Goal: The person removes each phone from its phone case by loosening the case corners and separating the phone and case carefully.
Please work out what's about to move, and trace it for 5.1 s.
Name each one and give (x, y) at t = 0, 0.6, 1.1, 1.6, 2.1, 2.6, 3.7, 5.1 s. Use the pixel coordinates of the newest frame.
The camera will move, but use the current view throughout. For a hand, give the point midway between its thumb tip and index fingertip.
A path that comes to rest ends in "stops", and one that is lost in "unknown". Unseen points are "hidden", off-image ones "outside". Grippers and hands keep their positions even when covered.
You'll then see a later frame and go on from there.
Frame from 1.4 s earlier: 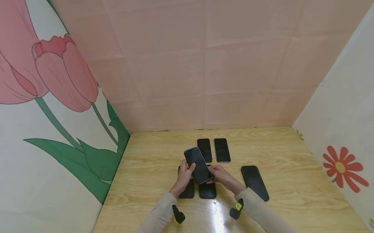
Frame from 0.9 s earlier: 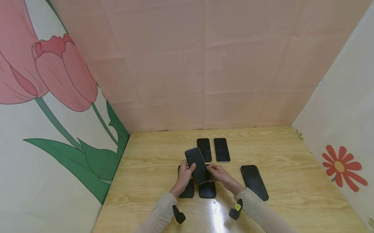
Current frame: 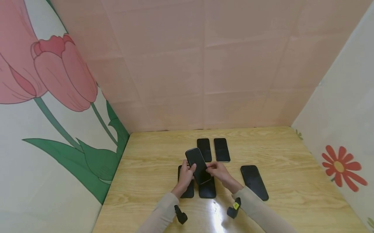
black smartphone with silver edge: (198, 166) (199, 166) (198, 165) (198, 163) (199, 164) (203, 164) (207, 164) (221, 156)
right hand: (214, 169) (215, 169) (212, 167) (213, 166) (215, 166) (217, 166) (222, 166) (236, 158)

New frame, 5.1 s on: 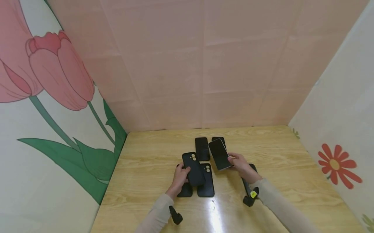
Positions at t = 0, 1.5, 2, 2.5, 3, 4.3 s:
black smartphone with silver edge: (220, 155) (238, 148) stops
dark phone case: (193, 170) (196, 173) (197, 174) (198, 174) (199, 175) (201, 176)
left hand: (196, 166) (199, 169) (200, 170) (200, 170) (202, 170) (204, 172)
right hand: (234, 157) (253, 150) (255, 151) stops

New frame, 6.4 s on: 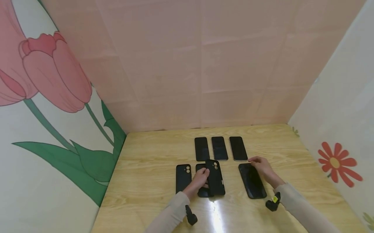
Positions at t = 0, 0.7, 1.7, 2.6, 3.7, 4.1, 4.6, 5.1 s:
dark phone case: (215, 177) (222, 179) (229, 181) (227, 179) (230, 186) stops
black smartphone: (252, 181) (252, 181) (252, 181) (252, 180) (249, 177) (240, 177) (228, 175) (222, 173)
dark phone case: (252, 181) (252, 181) (252, 181) (252, 181) (249, 178) (240, 177) (228, 176) (222, 174)
left hand: (217, 171) (222, 173) (226, 175) (226, 176) (224, 176) (228, 174) (228, 170) (225, 168)
right hand: (258, 162) (262, 167) (260, 171) (259, 171) (258, 161) (250, 160) (238, 159) (231, 158)

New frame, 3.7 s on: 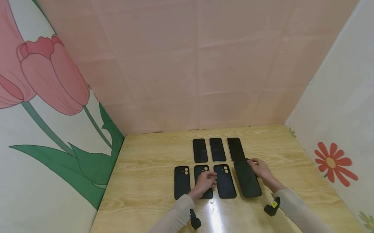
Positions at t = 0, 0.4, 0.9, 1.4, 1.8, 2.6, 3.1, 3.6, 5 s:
black smartphone: (247, 178) (238, 177) (226, 176) (220, 174) (216, 172) stops
dark phone case: (247, 179) (238, 178) (226, 177) (220, 175) (216, 173) stops
left hand: (223, 176) (226, 175) (226, 171) (223, 169) (221, 166) stops
right hand: (255, 161) (248, 160) (236, 160) (230, 159) (229, 158) (228, 156) (224, 152) stops

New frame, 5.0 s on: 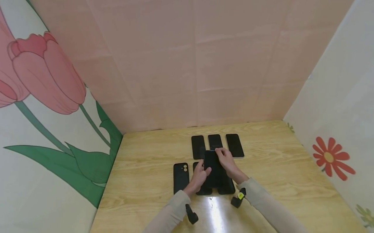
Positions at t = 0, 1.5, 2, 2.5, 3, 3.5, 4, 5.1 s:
black smartphone: (214, 168) (208, 165) (208, 165) (207, 166) (207, 166) (208, 166) (207, 164) (201, 154)
dark phone case: (214, 169) (208, 165) (208, 166) (207, 166) (207, 167) (208, 166) (207, 165) (201, 154)
left hand: (217, 164) (214, 163) (213, 162) (210, 161) (210, 160) (210, 160) (209, 159) (206, 151)
right hand: (223, 149) (223, 148) (221, 148) (220, 149) (220, 148) (220, 148) (220, 147) (218, 159)

